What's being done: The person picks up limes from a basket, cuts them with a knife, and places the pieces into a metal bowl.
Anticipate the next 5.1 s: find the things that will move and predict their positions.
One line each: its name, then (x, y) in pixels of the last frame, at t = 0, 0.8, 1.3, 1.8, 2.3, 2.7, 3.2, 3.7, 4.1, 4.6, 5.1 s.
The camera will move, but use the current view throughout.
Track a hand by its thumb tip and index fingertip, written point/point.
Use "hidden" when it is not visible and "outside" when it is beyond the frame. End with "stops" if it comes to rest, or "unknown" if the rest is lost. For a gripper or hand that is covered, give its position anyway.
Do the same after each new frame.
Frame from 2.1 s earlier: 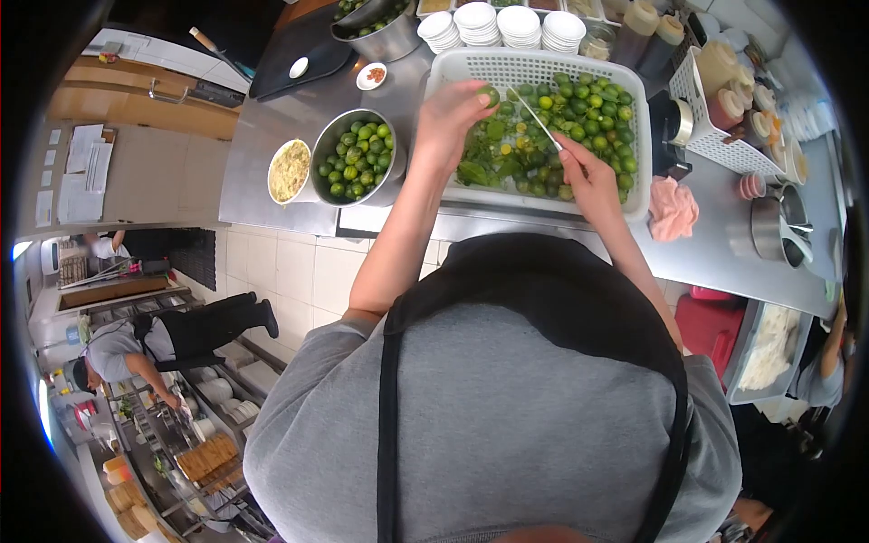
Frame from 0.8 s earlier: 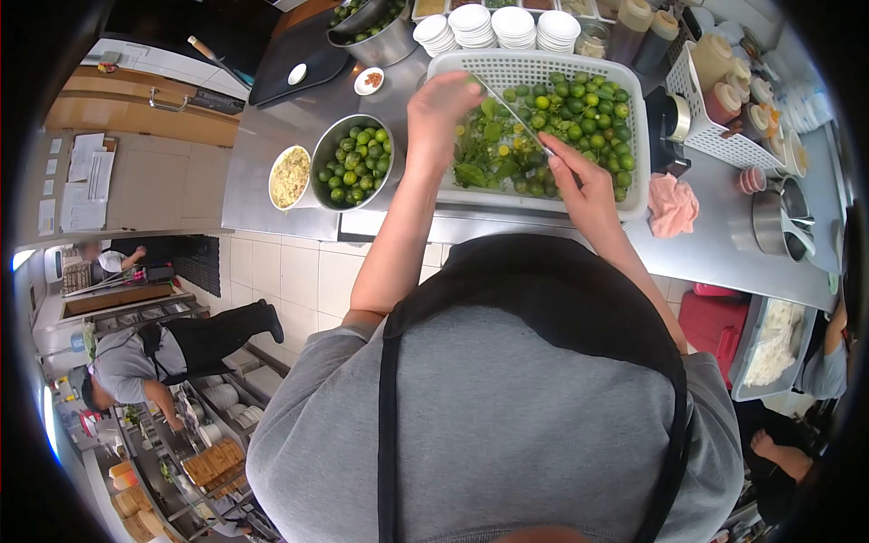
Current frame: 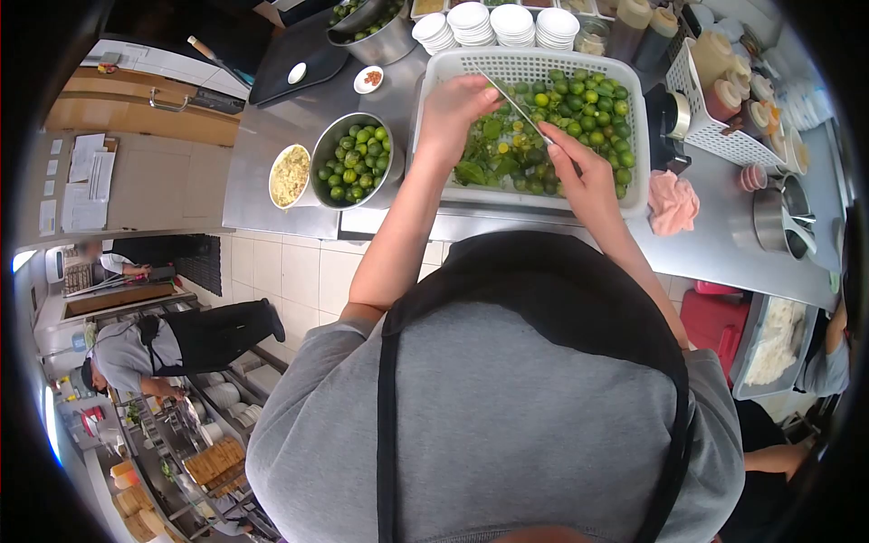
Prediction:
small kitchen knife: (535, 128) (578, 125) (548, 131) (535, 131) (530, 143) (528, 136) (571, 121) (583, 122) (564, 124) (533, 141) (537, 137)
small green lime: hidden hidden (483, 79) (484, 97) (473, 88) (483, 100) (355, 119) hidden hidden hidden hidden
left hand: (491, 88)/(490, 79) (495, 113)/(490, 107) (483, 80)/(483, 64) (499, 103)/(493, 88) (471, 93)/(463, 77) (477, 96)/(478, 88) (367, 111)/(359, 96) (525, 110)/(524, 97) (469, 87)/(472, 70) (466, 88)/(465, 77) (488, 103)/(481, 88)
right hand: (552, 146)/(546, 125) (580, 144)/(579, 123) (564, 149)/(558, 132) (556, 150)/(552, 129) (548, 163)/(539, 145) (547, 155)/(541, 134) (577, 141)/(574, 120) (586, 141)/(587, 120) (573, 145)/(570, 124) (551, 164)/(543, 143) (553, 158)/(547, 135)

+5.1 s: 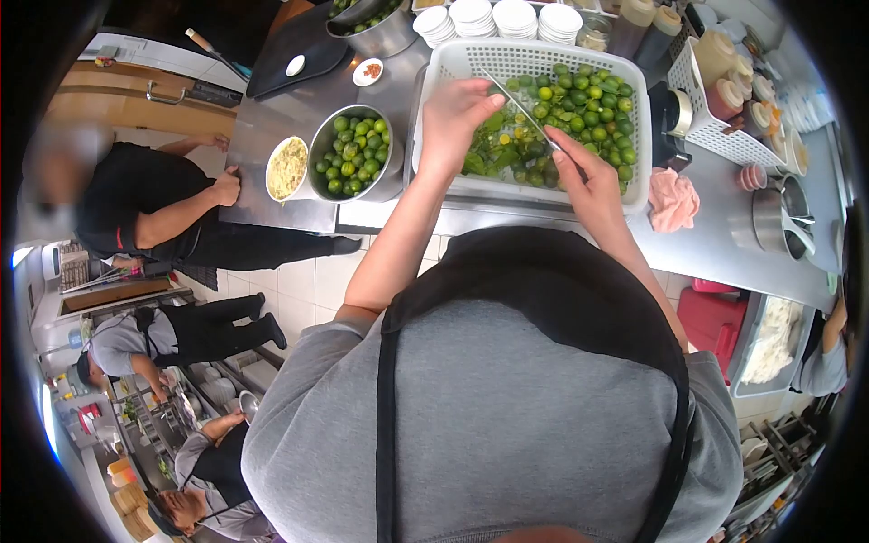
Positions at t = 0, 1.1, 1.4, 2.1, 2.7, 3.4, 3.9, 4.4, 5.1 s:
small kitchen knife: (542, 132) (533, 139) (540, 129) (597, 115) (593, 112) (558, 126) (542, 137) (556, 121) (536, 130)
small green lime: (489, 92) (472, 80) (496, 95) hidden hidden hidden hidden hidden hidden
small green lime: hidden hidden hidden hidden (511, 64) (489, 81) (475, 85) (513, 101) (485, 86)
left hand: (492, 97)/(486, 81) (471, 86)/(459, 69) (497, 94)/(497, 82) (471, 80)/(463, 68) (504, 64)/(506, 54) (475, 79)/(484, 61) (468, 82)/(469, 64) (519, 112)/(515, 95) (469, 78)/(478, 76)
right hand: (557, 153)/(552, 129) (552, 159)/(547, 135) (556, 147)/(550, 123) (604, 138)/(603, 113) (600, 135)/(599, 112) (573, 149)/(567, 126) (559, 157)/(552, 133) (569, 143)/(566, 120) (555, 149)/(550, 124)

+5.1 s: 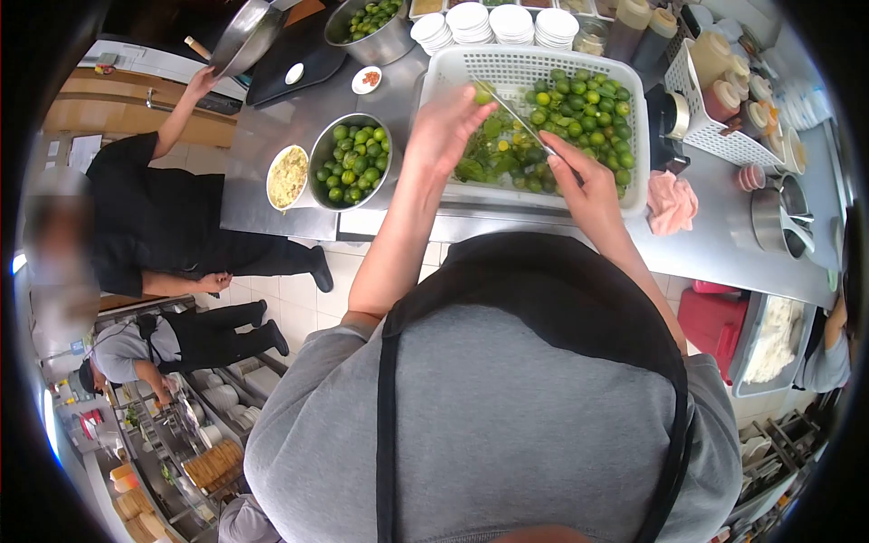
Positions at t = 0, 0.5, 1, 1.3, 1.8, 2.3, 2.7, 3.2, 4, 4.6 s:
small kitchen knife: (535, 137) (575, 123) (582, 124) (547, 133) (537, 139) (533, 139) (529, 147) (576, 123) (566, 128) (566, 129)
small green lime: hidden hidden (508, 87) (472, 84) (490, 97) (483, 88) (423, 91) hidden hidden hidden
left hand: (467, 86)/(476, 84) (398, 120)/(388, 106) (513, 85)/(517, 76) (460, 83)/(467, 69) (485, 102)/(487, 91) (475, 91)/(471, 79) (411, 92)/(413, 84) (527, 115)/(525, 102) (485, 88)/(483, 70) (480, 108)/(478, 97)
right hand: (554, 156)/(548, 131) (583, 143)/(581, 122) (592, 147)/(589, 127) (563, 154)/(557, 131) (554, 158)/(549, 133) (551, 160)/(544, 135) (548, 162)/(541, 138) (587, 145)/(583, 121) (575, 149)/(568, 131) (575, 147)/(569, 124)

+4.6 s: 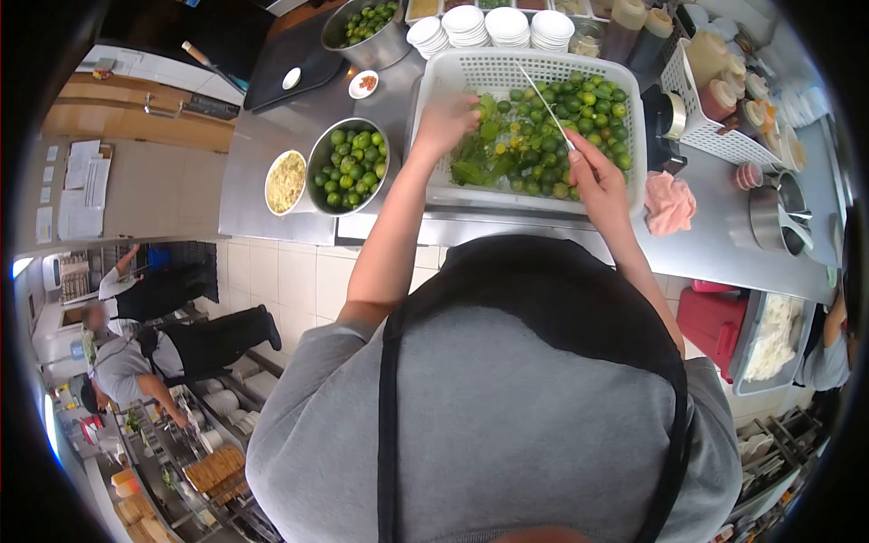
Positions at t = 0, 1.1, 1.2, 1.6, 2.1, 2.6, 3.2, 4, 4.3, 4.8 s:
small kitchen knife: (562, 132) (537, 139) (529, 147) (529, 139) (549, 137) (568, 130) (553, 134) (531, 141) stops
small green lime: hidden (483, 99) (470, 88) (488, 104) (347, 130) hidden hidden hidden hidden hidden
small green lime: hidden hidden hidden hidden hidden hidden hidden (474, 89) (496, 107) (474, 86)
left hand: (476, 112)/(475, 101) (483, 106)/(480, 90) (467, 91)/(461, 79) (480, 100)/(481, 93) (351, 124)/(344, 116) (508, 102)/(505, 96) (505, 98)/(505, 95) (464, 88)/(466, 77) (497, 108)/(496, 96) (473, 92)/(467, 79)
right hand: (571, 150)/(566, 127) (553, 159)/(545, 134) (548, 169)/(541, 144) (547, 158)/(540, 133) (561, 156)/(557, 135) (579, 152)/(576, 128) (564, 154)/(558, 132) (548, 161)/(540, 139) (551, 156)/(545, 133) (546, 164)/(538, 142)

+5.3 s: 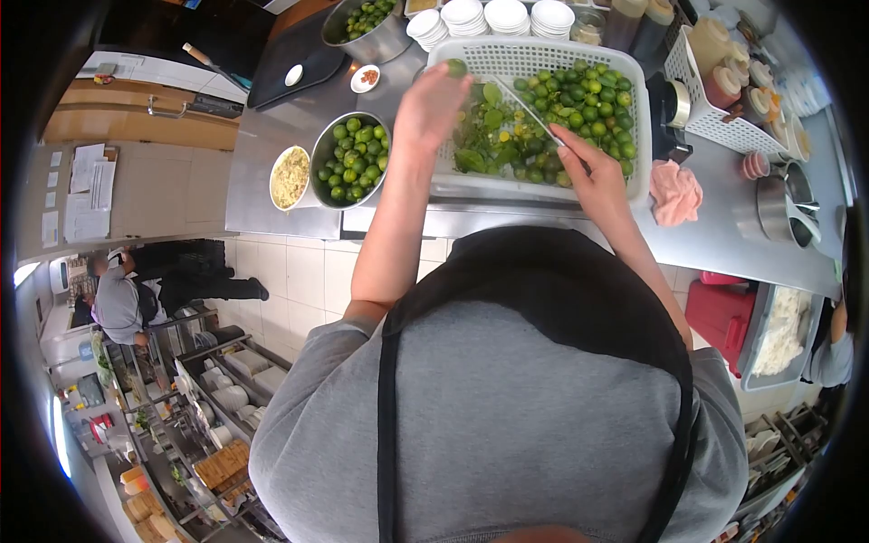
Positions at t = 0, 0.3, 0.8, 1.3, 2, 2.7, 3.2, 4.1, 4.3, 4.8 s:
small kitchen knife: (546, 129) (562, 123) (550, 125) (539, 127) (564, 118) (552, 122) (532, 135) (568, 118) (573, 120) (558, 123)
left hand: (444, 67)/(452, 61) (533, 139)/(529, 128) (474, 85)/(476, 72) (492, 90)/(490, 81) (403, 122)/(395, 110) (478, 91)/(481, 73) (469, 82)/(464, 71) (463, 118)/(455, 109) (526, 136)/(511, 126) (499, 109)/(492, 86)
right hand: (563, 146)/(557, 123) (575, 140)/(570, 119) (563, 144)/(556, 123) (554, 148)/(547, 126) (573, 137)/(569, 116) (566, 143)/(559, 121) (548, 154)/(541, 132) (579, 134)/(575, 114) (582, 138)/(577, 117) (570, 142)/(565, 122)

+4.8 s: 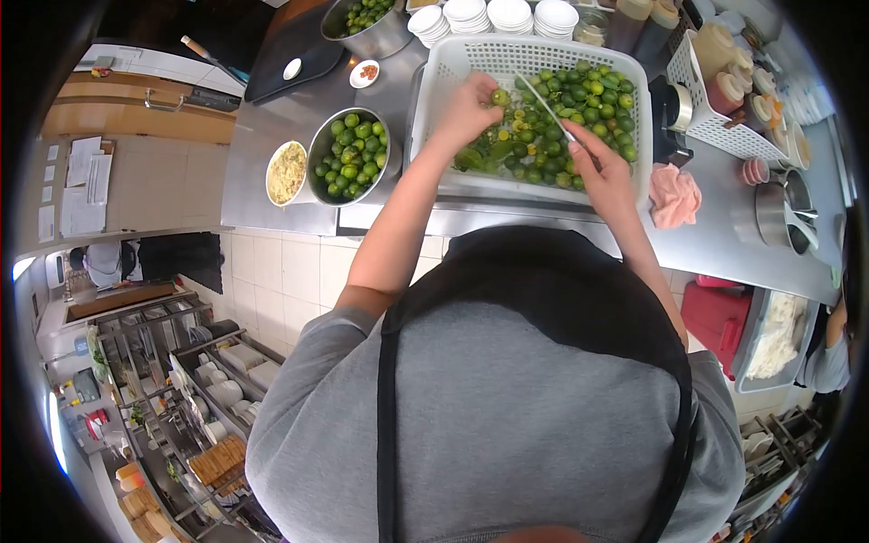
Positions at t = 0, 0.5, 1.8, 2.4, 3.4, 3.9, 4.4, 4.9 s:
small kitchen knife: (561, 125) (540, 134) (539, 131) (539, 134) (559, 123) (565, 125) (543, 135) (555, 125)
small yellow-green lime: (500, 98) (485, 87) (476, 76) (477, 74) hidden hidden hidden hidden
small green lime: hidden hidden hidden hidden hidden hidden (481, 90) (536, 124)
left hand: (501, 108)/(495, 85) (490, 96)/(479, 74) (478, 79)/(475, 63) (480, 80)/(469, 65) (442, 118)/(437, 110) (509, 156)/(500, 148) (477, 85)/(480, 73) (535, 130)/(532, 113)
right hand: (572, 144)/(569, 123) (556, 152)/(544, 131) (556, 151)/(549, 129) (557, 151)/(551, 128) (570, 140)/(565, 121) (575, 143)/(571, 122) (557, 154)/(551, 133) (565, 139)/(562, 119)

